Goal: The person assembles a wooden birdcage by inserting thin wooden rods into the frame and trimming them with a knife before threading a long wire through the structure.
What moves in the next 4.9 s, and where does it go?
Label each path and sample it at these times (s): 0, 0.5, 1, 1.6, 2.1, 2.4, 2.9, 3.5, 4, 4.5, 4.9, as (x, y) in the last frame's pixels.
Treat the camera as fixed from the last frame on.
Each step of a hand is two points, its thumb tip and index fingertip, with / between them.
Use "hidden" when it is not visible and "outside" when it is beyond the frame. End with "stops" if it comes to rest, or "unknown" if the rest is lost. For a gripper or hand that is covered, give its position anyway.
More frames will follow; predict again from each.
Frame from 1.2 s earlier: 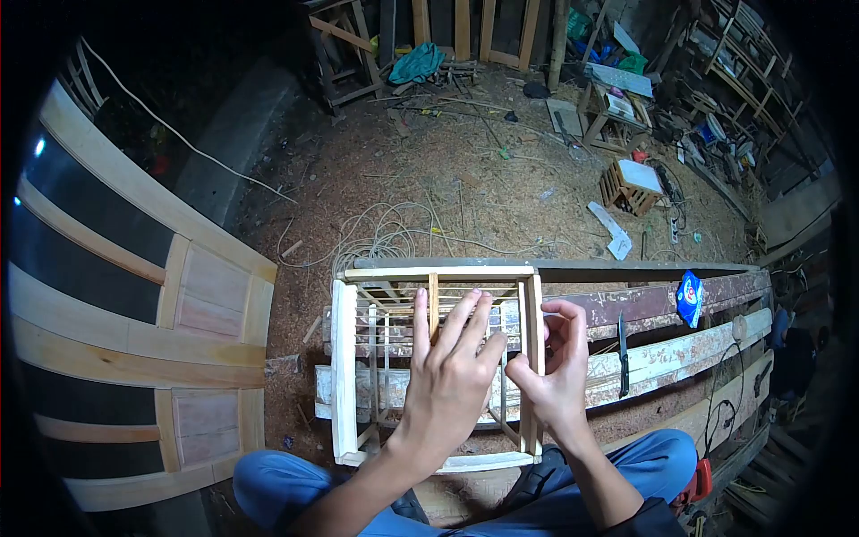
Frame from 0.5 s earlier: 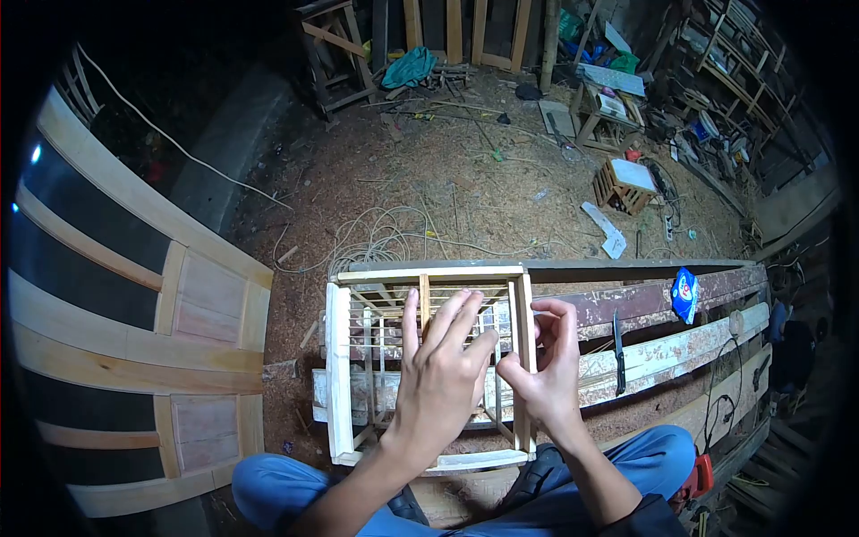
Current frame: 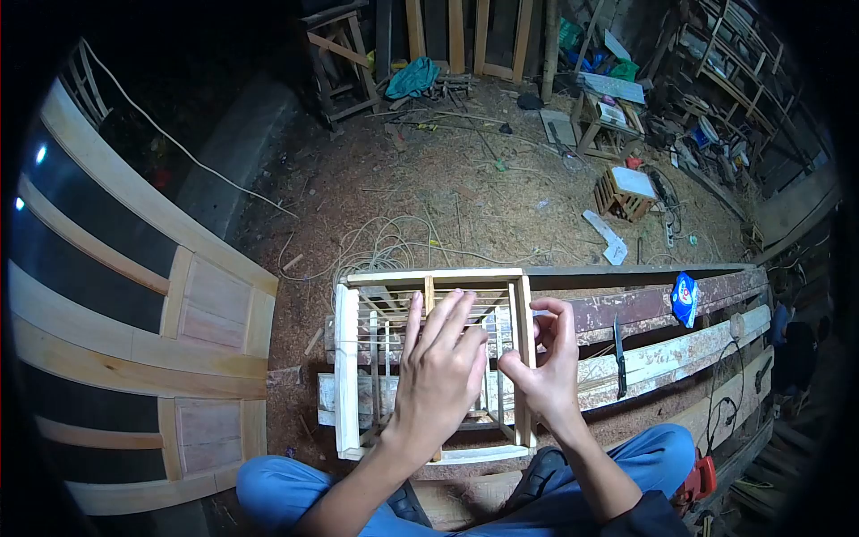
wooden birdcage frame: (435, 364) (433, 364) (437, 362) (442, 354) (443, 354) (443, 353) (444, 353) (438, 347) (439, 355) stops
thin wooden rod: hidden (452, 331) (454, 336) (466, 331) (472, 329) (471, 328) (491, 337) (569, 293) (617, 300) (624, 328) (632, 335)
left hand: (480, 344)/(479, 336) (417, 360)/(406, 322) (423, 374)/(400, 338) (445, 387)/(413, 349) (451, 390)/(416, 351) (452, 390)/(416, 353) (447, 387)/(417, 349) (457, 372)/(415, 325) (613, 409)/(621, 376) (588, 370)/(585, 363) (573, 366)/(569, 358)
right hand: (504, 350)/(531, 303) (501, 356)/(508, 329) (505, 344)/(513, 336) (520, 339)/(531, 330) (521, 339)/(533, 331) (542, 332)/(553, 324) (561, 347)/(570, 343) (615, 333)/(621, 334) (643, 339)/(637, 347) (638, 356)/(636, 358) (609, 363)/(623, 354)

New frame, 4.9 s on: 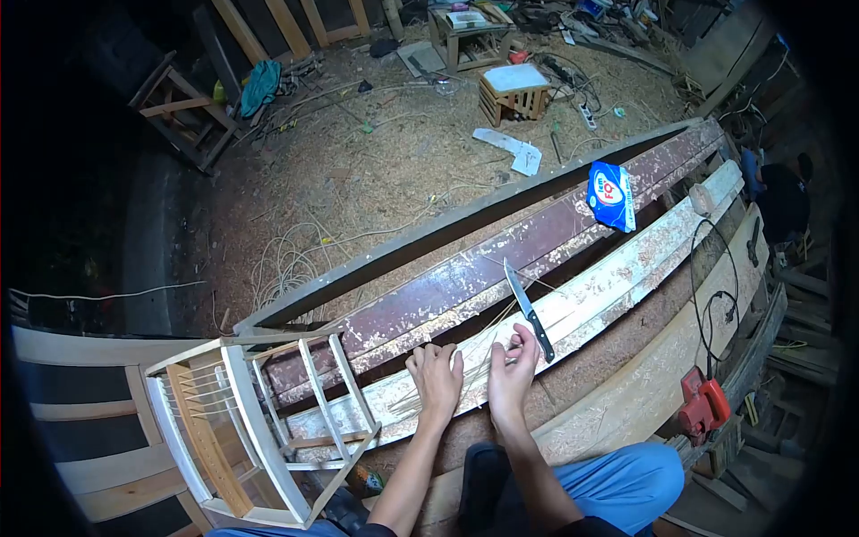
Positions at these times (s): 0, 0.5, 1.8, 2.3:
thin wooden rod: hidden (468, 358) (431, 301) (498, 329)
left hand: (458, 352)/(452, 344) (448, 355)/(445, 351) (409, 397)/(406, 373) (477, 357)/(480, 359)
right hand: (495, 344)/(517, 322) (488, 345)/(497, 329) (406, 356)/(415, 347) (530, 340)/(541, 324)

